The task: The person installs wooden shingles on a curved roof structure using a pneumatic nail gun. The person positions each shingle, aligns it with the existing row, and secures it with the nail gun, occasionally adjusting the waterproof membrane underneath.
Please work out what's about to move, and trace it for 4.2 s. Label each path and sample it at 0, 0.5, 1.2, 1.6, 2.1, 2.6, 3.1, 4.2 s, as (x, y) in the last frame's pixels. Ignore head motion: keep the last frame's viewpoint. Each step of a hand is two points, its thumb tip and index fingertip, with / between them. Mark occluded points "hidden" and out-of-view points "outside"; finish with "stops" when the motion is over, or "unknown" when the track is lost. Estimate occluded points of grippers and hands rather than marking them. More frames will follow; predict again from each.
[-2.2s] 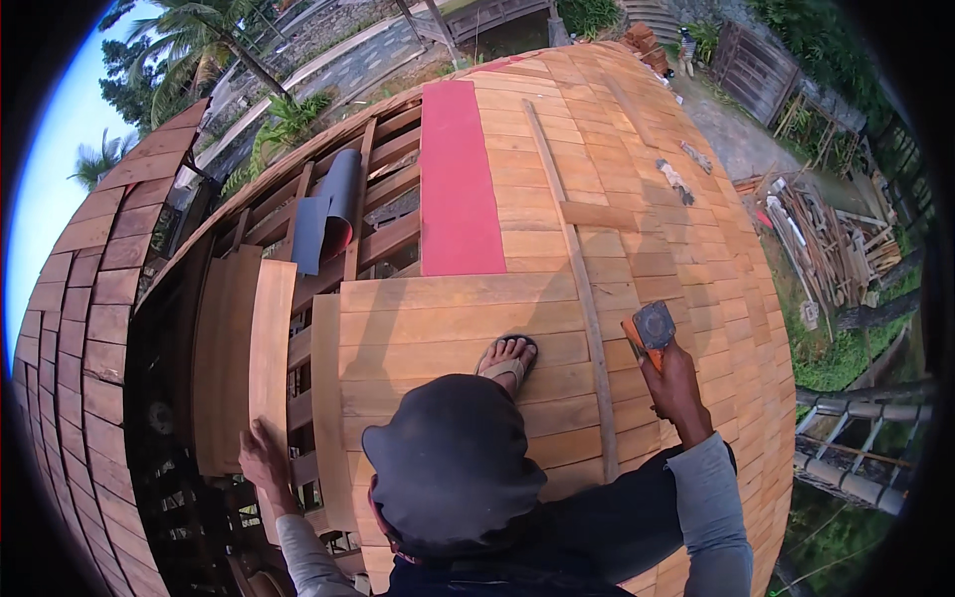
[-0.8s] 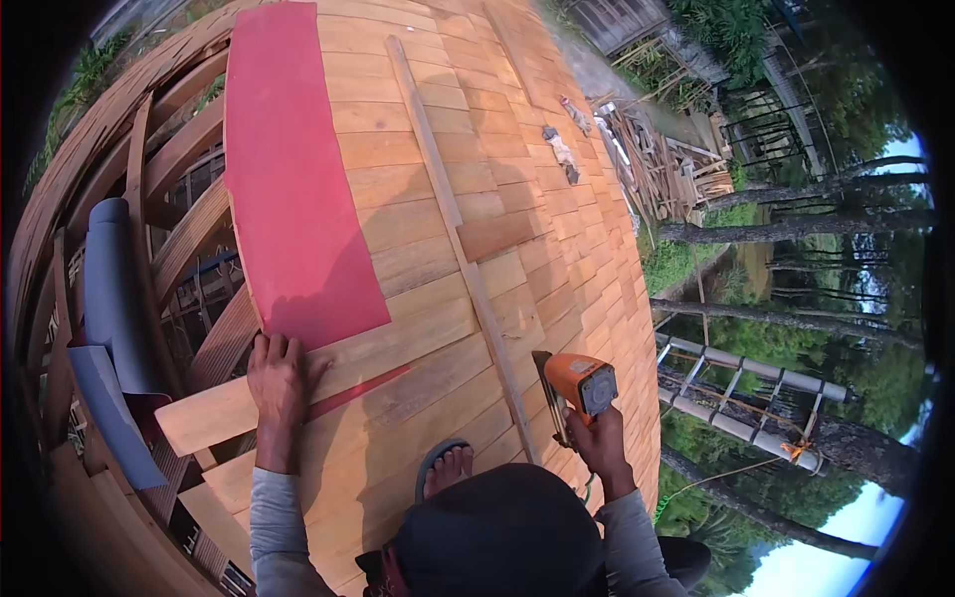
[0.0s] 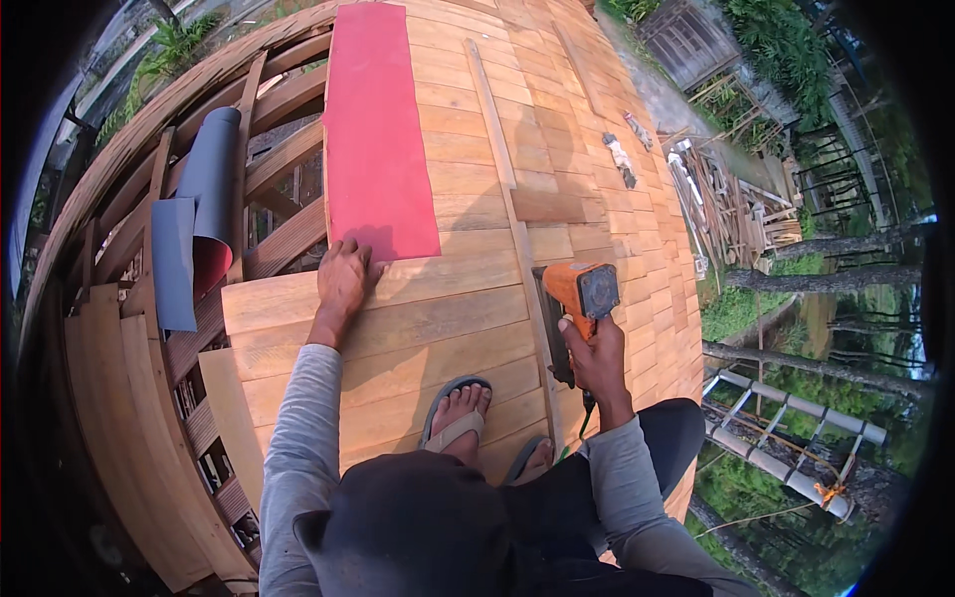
orange pneumatic nail gun: (576, 304) (517, 291) (493, 277) (463, 272) (399, 297) (257, 293) (253, 295) (635, 295)
long wooden shingle: (373, 284) (372, 277) (385, 284) (364, 288) (362, 288) (363, 302) (366, 284) (366, 284)
long wooden shingle: (231, 425) (231, 425) (231, 425) (231, 425) (231, 425) (231, 425) (266, 438) (251, 446)
left hand: (380, 264)/(364, 254) (381, 261)/(362, 252) (389, 260)/(377, 250) (249, 319)/(231, 322) (256, 325)/(242, 326) (241, 338)/(246, 329) (223, 434)/(213, 417) (254, 481)/(227, 483)
right hand: (564, 322)/(573, 306) (511, 308)/(518, 293) (486, 287)/(496, 277) (458, 290)/(468, 283) (400, 315)/(405, 299) (270, 319)/(269, 297) (270, 319)/(267, 292) (618, 312)/(620, 318)

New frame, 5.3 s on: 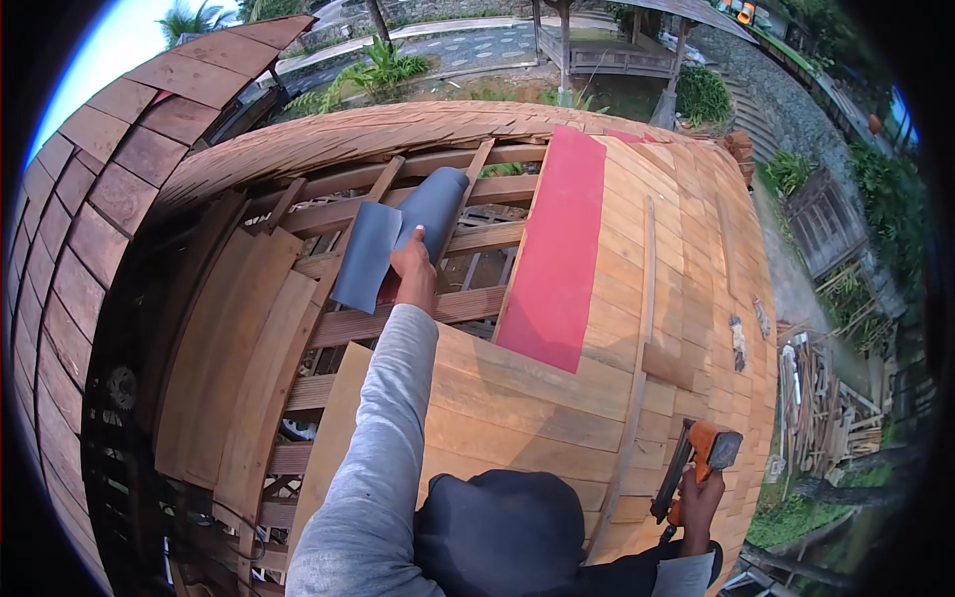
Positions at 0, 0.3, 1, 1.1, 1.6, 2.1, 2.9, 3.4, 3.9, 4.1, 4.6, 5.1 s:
orange pneumatic nail gun: (704, 455) (683, 451) (675, 455) (674, 457) (672, 458) (665, 457) (666, 464) (682, 473) (698, 453) (718, 472) (707, 454) (686, 449)
grey and red membrane roll: (422, 221) (422, 221) (376, 229) (377, 228) (372, 223) (406, 204) (343, 193) stops
long wooden shingle: (328, 433) (328, 433) (328, 433) (328, 433) (328, 433) (328, 433) (332, 436) (307, 409) (462, 288) (507, 309) (513, 335) (517, 338)
left hand: (423, 225)/(411, 240) (415, 216)/(402, 224) (326, 197)/(316, 203) (336, 202)/(326, 213) (362, 253)/(361, 264) (389, 196)/(390, 197) (312, 481)/(290, 464) (269, 465)/(268, 473) (425, 275)/(407, 280) (513, 283)/(494, 280) (518, 325)/(510, 309) (525, 328)/(518, 311)
right hand: (687, 467)/(693, 466) (670, 463)/(678, 457) (659, 469)/(666, 467) (659, 470)/(665, 468) (657, 472)/(663, 471) (650, 477)/(656, 468) (649, 484)/(651, 478) (662, 496)/(665, 488) (681, 471)/(686, 463) (699, 484)/(699, 487) (686, 467)/(691, 467) (671, 458)/(678, 455)

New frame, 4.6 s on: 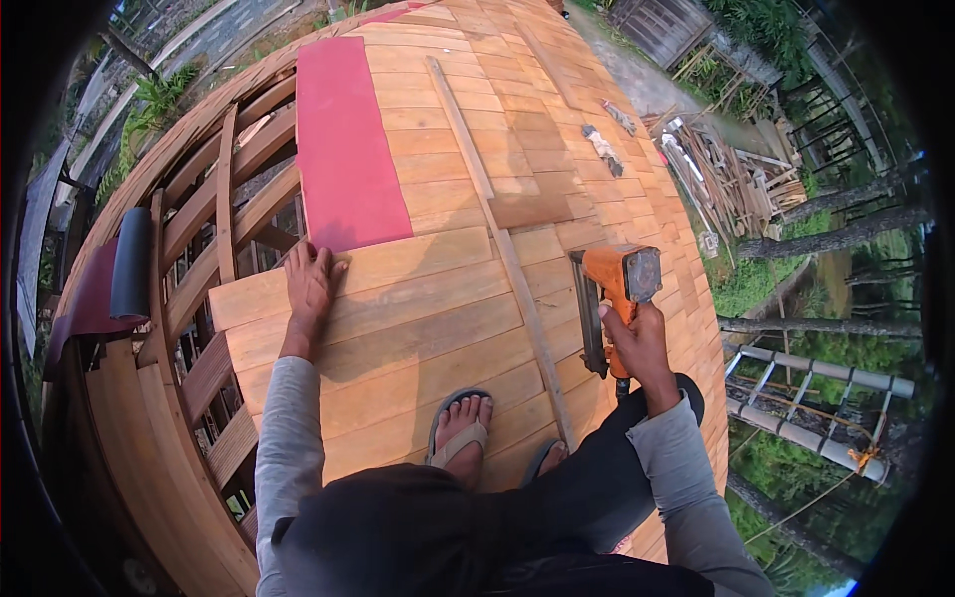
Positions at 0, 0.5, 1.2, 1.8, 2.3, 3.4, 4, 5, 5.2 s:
orange pneumatic nail gun: (618, 287) (588, 294) (470, 261) (387, 226) (467, 236) (232, 288) (465, 288) (564, 264) (544, 276)
left hand: (345, 262)/(329, 253) (356, 259)/(340, 249) (363, 262)/(346, 252) (384, 309)/(349, 274) unknown
right hand: (601, 312)/(608, 309) (577, 312)/(584, 303) (462, 277)/(469, 272) (388, 243)/(391, 230) (458, 250)/(465, 244) (249, 304)/(252, 286) (493, 324)/(492, 294) (563, 294)/(566, 273) (548, 301)/(549, 283)

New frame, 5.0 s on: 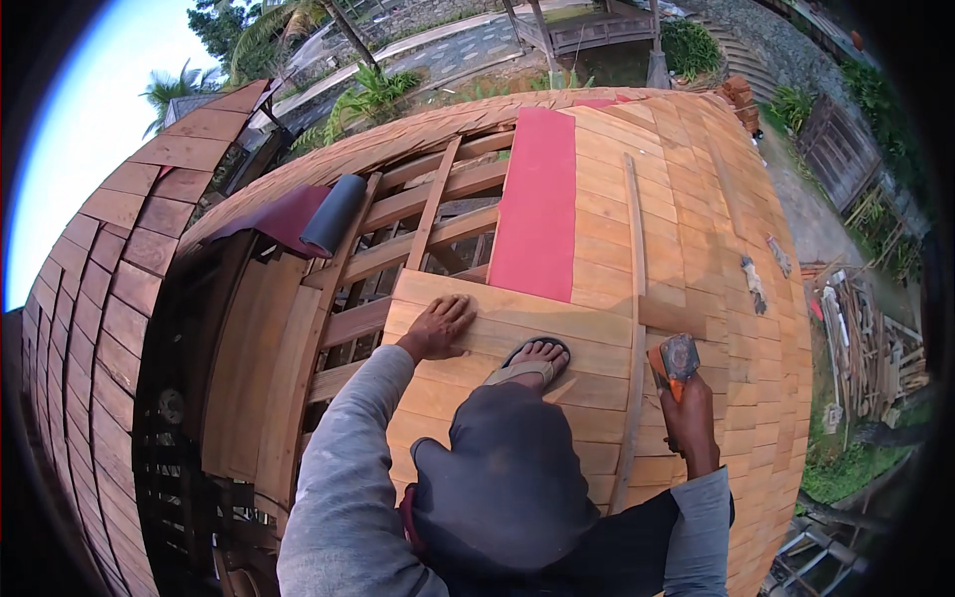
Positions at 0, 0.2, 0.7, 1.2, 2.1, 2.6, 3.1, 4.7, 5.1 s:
orange pneumatic nail gun: (675, 366) (657, 374) (626, 350) (624, 334) (624, 321) (606, 320) (584, 314) (621, 290) (603, 312)
long wooden shingle: (251, 366) (251, 366) (251, 366) (251, 366) (251, 366) (254, 370) hidden (515, 301) (514, 306)
left hand: (467, 349)/(471, 308) (467, 360)/(471, 317) (463, 380)/(475, 337) (451, 380)/(469, 349) (342, 374)/(312, 351) (274, 396)/(242, 387) (223, 354)/(209, 362) (534, 285)/(524, 275) (537, 288)/(528, 278)
right hand: (664, 390)/(673, 374) (652, 395)/(659, 381) (619, 364)/(629, 354) (622, 349)/(631, 339) (633, 338)/(630, 322) (620, 335)/(621, 325) (605, 338)/(605, 331) (612, 303)/(624, 293) (595, 325)/(604, 317)

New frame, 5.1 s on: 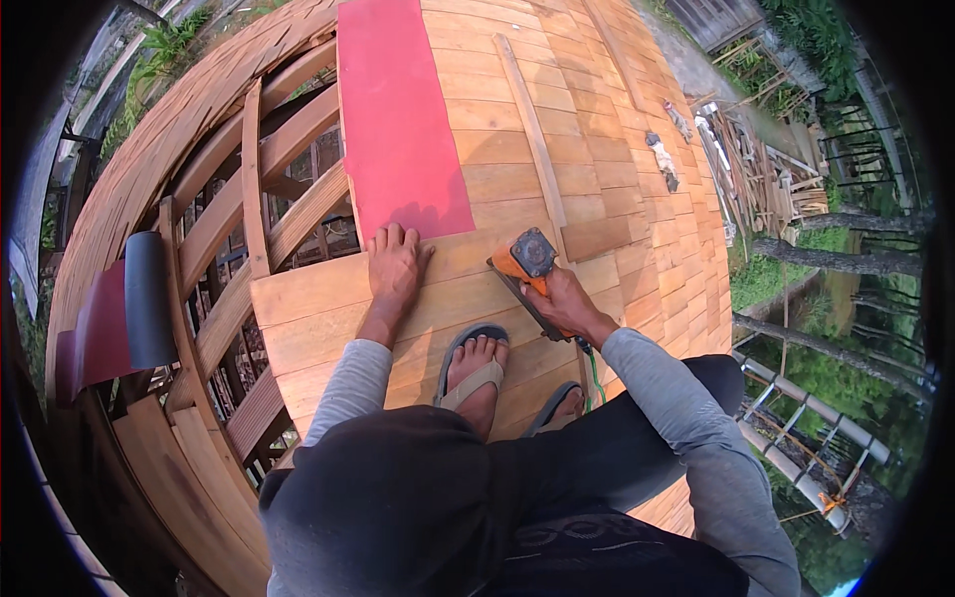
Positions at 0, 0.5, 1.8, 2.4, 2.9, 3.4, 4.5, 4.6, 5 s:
orange pneumatic nail gun: (527, 266) (527, 245) (284, 289) (490, 232) (616, 202) (634, 217) (536, 211) (525, 211) (512, 220)
long wooden shingle: (216, 485) (216, 485) (216, 485) (231, 491) (222, 271) (391, 205) (391, 230) (390, 230) (382, 224)
left hand: (429, 250)/(413, 241) (434, 251)/(418, 242) (334, 400)/(285, 390) (223, 479)/(217, 487) (185, 268)/(180, 286) (470, 176)/(462, 164) (381, 210)/(362, 202) (381, 212)/(360, 200) (386, 211)/(360, 188)
right hand: (524, 288)/(528, 269) (522, 265)/(527, 256) (304, 306)/(296, 284) (500, 262)/(494, 249) (613, 232)/(619, 213) (624, 232)/(633, 228) (530, 233)/(539, 217) (522, 233)/(531, 216) (507, 242)/(516, 226)

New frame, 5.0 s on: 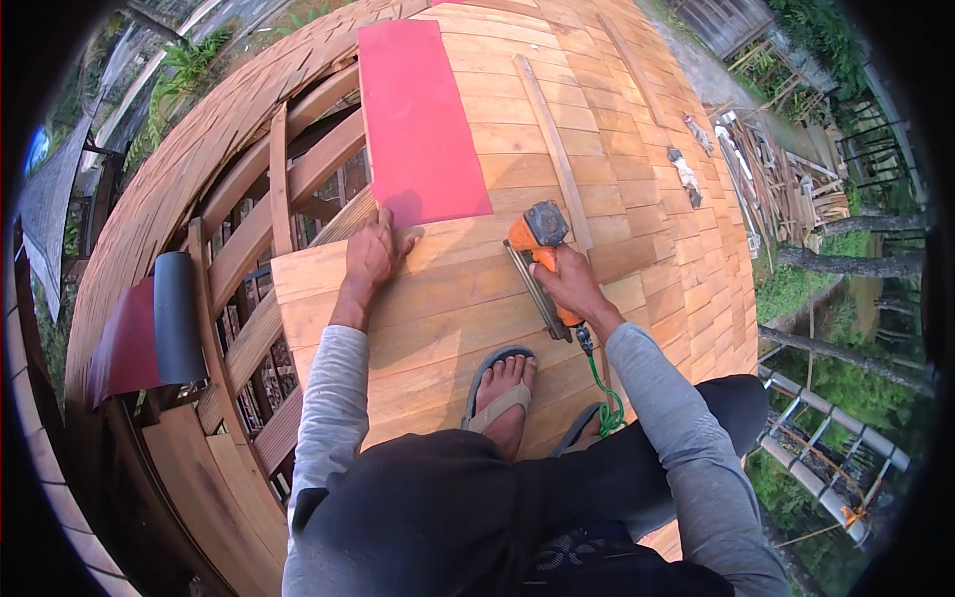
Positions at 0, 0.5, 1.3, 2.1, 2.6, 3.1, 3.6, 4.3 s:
orange pneumatic nail gun: (539, 243) (544, 246) (534, 222) (301, 233) (287, 273) (338, 274) (531, 210) (526, 224)
left hand: (414, 235)/(388, 212) (410, 227)/(394, 222) (397, 236)/(384, 224) (421, 304)/(381, 277) (366, 424)/(342, 408) (457, 408)/(456, 384) (520, 384)/(522, 366) (268, 512)/(237, 535)
right hand: (534, 266)/(543, 249) (537, 267)/(544, 254) (526, 245)/(533, 232) (321, 254)/(320, 232) (323, 289)/(311, 265) (382, 295)/(374, 273) (537, 234)/(540, 221) (523, 245)/(524, 231)

